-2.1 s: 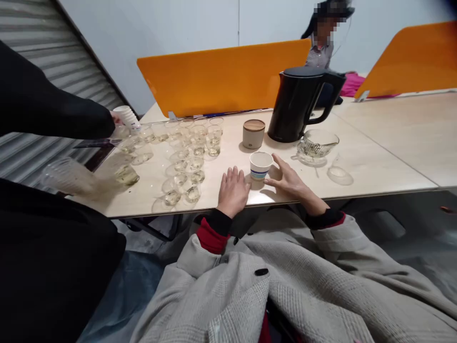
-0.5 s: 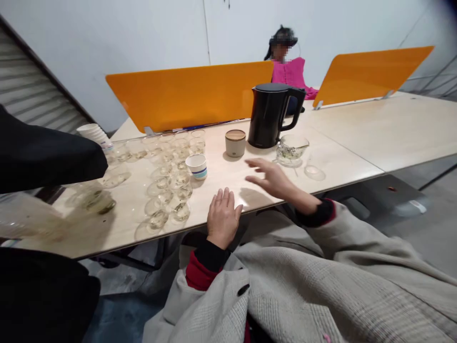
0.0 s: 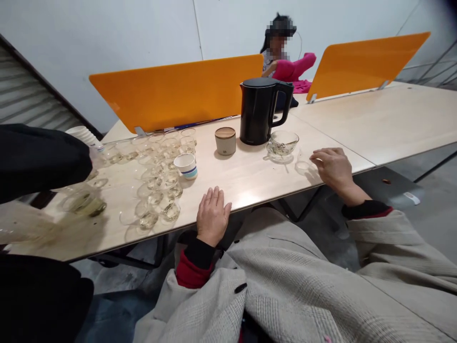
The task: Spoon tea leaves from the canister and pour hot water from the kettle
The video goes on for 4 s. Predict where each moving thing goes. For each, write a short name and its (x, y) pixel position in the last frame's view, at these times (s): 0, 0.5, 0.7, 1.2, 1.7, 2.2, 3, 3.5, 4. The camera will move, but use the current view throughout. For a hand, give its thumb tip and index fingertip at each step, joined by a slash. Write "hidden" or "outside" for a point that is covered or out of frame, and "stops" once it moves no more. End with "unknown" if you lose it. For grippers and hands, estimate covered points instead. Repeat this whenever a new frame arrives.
clear plastic cup: (307, 164) (244, 171) (230, 170) (232, 166) stops
beige ceramic tea canister: (226, 143) (226, 143) (226, 143) (226, 143) (226, 143) (225, 144) (242, 160) (237, 185) (237, 183)
round wooden canister lid: (225, 132) (225, 132) (225, 132) (225, 132) (225, 132) (224, 134) (248, 146) (238, 176) (238, 174)
left hand: (228, 203)/(224, 191) (228, 203)/(224, 192) (229, 204)/(225, 192) (229, 204)/(225, 192) (237, 187)/(233, 177) (236, 191)/(234, 182) (224, 190)/(219, 179) (247, 199)/(230, 171) (248, 193)/(231, 171)
right hand: (313, 159)/(309, 162) (250, 164)/(246, 171) (236, 167)/(234, 172) (245, 154)/(237, 147) (227, 135)/(230, 127) (218, 143)/(222, 127) (242, 162)/(238, 128) (232, 190)/(229, 163) (229, 182)/(230, 162)

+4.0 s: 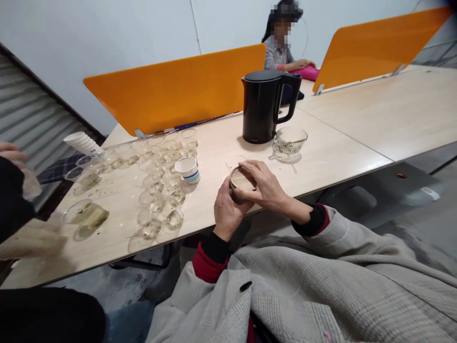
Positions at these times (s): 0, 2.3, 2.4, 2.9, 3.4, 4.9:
round wooden canister lid: (243, 179) (293, 157) stops
long gold tea spoon: (296, 143) (272, 178) (265, 178) (258, 173) (258, 174) (262, 140)
left hand: (253, 197)/(234, 174) (258, 207)/(234, 178) stops
right hand: (233, 188)/(234, 165) (282, 187)/(276, 184) (274, 186)/(267, 183) (269, 181)/(261, 181) (268, 177)/(261, 177) (291, 139)/(287, 143)

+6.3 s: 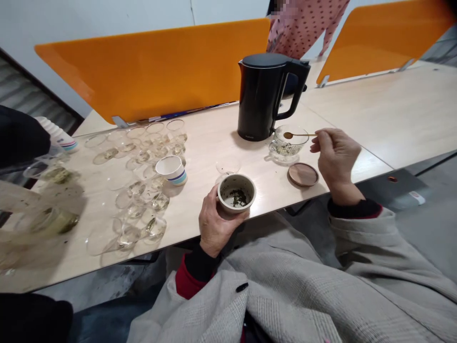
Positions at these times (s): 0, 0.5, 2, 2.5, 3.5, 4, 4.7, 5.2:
beige ceramic tea canister: (236, 194) (238, 193) (234, 198) (242, 196) (217, 141) stops
round wooden canister lid: (303, 174) (303, 174) (233, 193) (247, 185) (216, 129) stops
long gold tea spoon: (301, 134) (300, 146) stops
left hand: (245, 210)/(220, 184) (246, 208)/(222, 182) (252, 206)/(227, 179) (251, 209)/(225, 181) (243, 209)/(237, 196) stops
right hand: (319, 133)/(313, 135) (313, 151)/(328, 136) (226, 211)/(220, 180) (239, 201)/(232, 170) (214, 141)/(206, 126) (221, 131)/(216, 112) (295, 166)/(290, 163) (285, 169)/(278, 169)

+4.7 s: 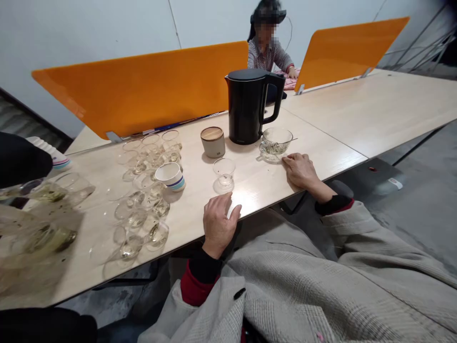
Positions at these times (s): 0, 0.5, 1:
right hand: (285, 164)/(281, 162) (276, 167)/(270, 168) (274, 172)/(266, 173)

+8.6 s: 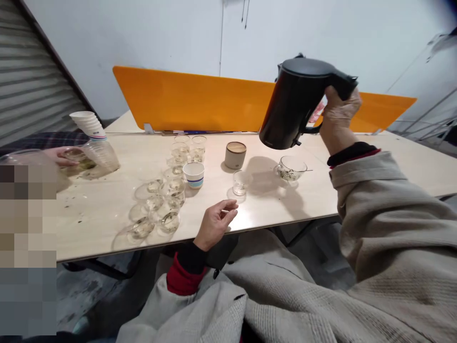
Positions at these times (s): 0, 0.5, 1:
left hand: (239, 210)/(238, 203) (237, 210)/(238, 205) (233, 206)/(231, 197)

